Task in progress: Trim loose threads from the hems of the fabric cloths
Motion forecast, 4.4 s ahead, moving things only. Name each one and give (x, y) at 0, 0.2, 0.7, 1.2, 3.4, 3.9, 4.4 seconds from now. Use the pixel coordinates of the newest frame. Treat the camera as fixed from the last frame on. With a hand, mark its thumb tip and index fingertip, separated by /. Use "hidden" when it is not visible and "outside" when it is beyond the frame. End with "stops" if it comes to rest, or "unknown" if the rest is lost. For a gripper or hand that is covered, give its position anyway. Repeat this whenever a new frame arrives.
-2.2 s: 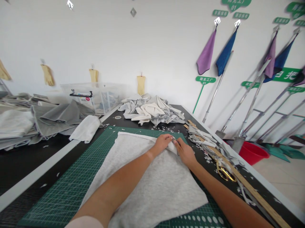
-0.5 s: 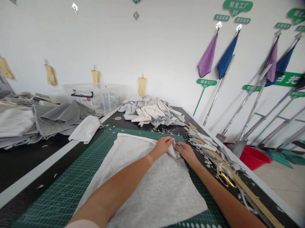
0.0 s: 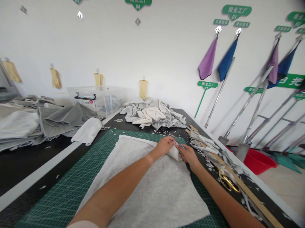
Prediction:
large light gray hemmed cloth: (150, 184) (151, 183) (151, 176) (144, 163) (162, 149) (133, 171) (130, 177)
blue thread snips: (182, 146) (180, 145) (180, 152) (178, 157) hidden (178, 135) (178, 143)
left hand: (175, 142)/(176, 142) (175, 139)/(175, 140) (168, 116)/(170, 117) (146, 81)/(148, 83) (21, 25)/(26, 27) (107, 116)/(105, 117) (159, 138)/(160, 138)
right hand: (176, 145)/(179, 150) (175, 145)/(181, 150) (173, 153)/(173, 154) (175, 162)/(177, 162) unknown

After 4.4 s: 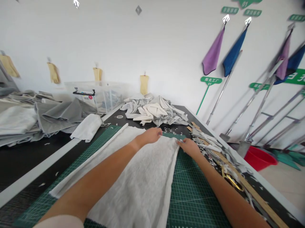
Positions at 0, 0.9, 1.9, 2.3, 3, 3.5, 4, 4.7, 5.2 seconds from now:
large light gray hemmed cloth: (131, 174) (127, 169) stops
blue thread snips: (181, 141) (187, 137) (186, 138) (186, 139) (186, 138) (186, 138) (186, 138) (186, 138) (183, 138)
left hand: (161, 136)/(162, 136) (175, 140)/(175, 140) (178, 142)/(176, 143) (178, 141)/(175, 144) (179, 141)/(177, 142) (179, 142)/(176, 143) (178, 141)/(175, 142) (178, 140)/(175, 142) (176, 137)/(174, 139)
right hand: (177, 141)/(183, 146) (182, 138)/(187, 141) (180, 139)/(180, 141) stops

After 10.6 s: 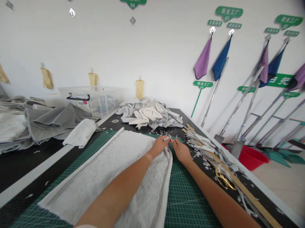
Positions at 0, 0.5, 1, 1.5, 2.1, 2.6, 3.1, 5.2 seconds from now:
large light gray hemmed cloth: (121, 174) (121, 173) (120, 173) (121, 173) (121, 173) (121, 173) (121, 172) (141, 146)
blue thread snips: (172, 141) (173, 141) (173, 141) (175, 139) (177, 142) (177, 141) (177, 141) (203, 114)
left hand: (170, 139)/(170, 144) (170, 140)/(170, 145) (171, 140)/(170, 144) (171, 140)/(171, 143) (170, 139)/(171, 142) (171, 138)/(171, 141) (169, 136)/(170, 141) (110, 100)/(110, 101)
right hand: (173, 141)/(174, 146) (173, 141)/(174, 146) (174, 141)/(174, 146) (174, 139)/(174, 143) (172, 140)/(172, 143) (173, 140)/(173, 143) (173, 141)/(173, 143) (196, 115)/(198, 120)

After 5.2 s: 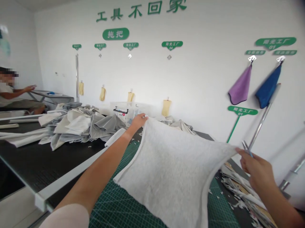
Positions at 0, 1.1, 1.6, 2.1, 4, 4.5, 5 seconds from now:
large light gray hemmed cloth: (169, 168) (199, 142) (202, 171) (203, 182) (110, 138) stops
blue thread snips: (248, 150) outside outside (227, 114) (195, 151) (189, 150) (191, 152)
left hand: (148, 118)/(147, 119) (130, 59)/(131, 63) (171, 76)/(172, 82) (219, 132)/(217, 135) (129, 133)/(125, 132) (154, 137)/(155, 135) (148, 117)/(148, 116)
right hand: (238, 149)/(241, 156) outside (283, 93)/(303, 106) (214, 115)/(212, 122) (190, 151)/(189, 153) (185, 151)/(185, 155) (186, 152)/(186, 157)

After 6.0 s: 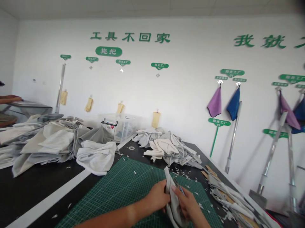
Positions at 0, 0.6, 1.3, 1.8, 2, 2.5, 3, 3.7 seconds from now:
blue thread snips: (180, 188) (188, 186) (188, 188) (188, 188) (183, 185) (182, 190) (191, 181) (211, 175)
small gray cloth with white hem: (174, 201) (177, 199) (176, 201) (174, 196) (175, 201) (174, 200) (177, 196) (183, 179)
left hand: (174, 197)/(175, 190) (168, 179)/(167, 182) (169, 181)/(169, 185) (167, 179)/(165, 178) (172, 181)/(170, 183) (169, 176)/(169, 187) (167, 175)/(165, 177) (171, 165)/(173, 167)
right hand: (173, 187)/(174, 195) (182, 185)/(182, 190) unknown

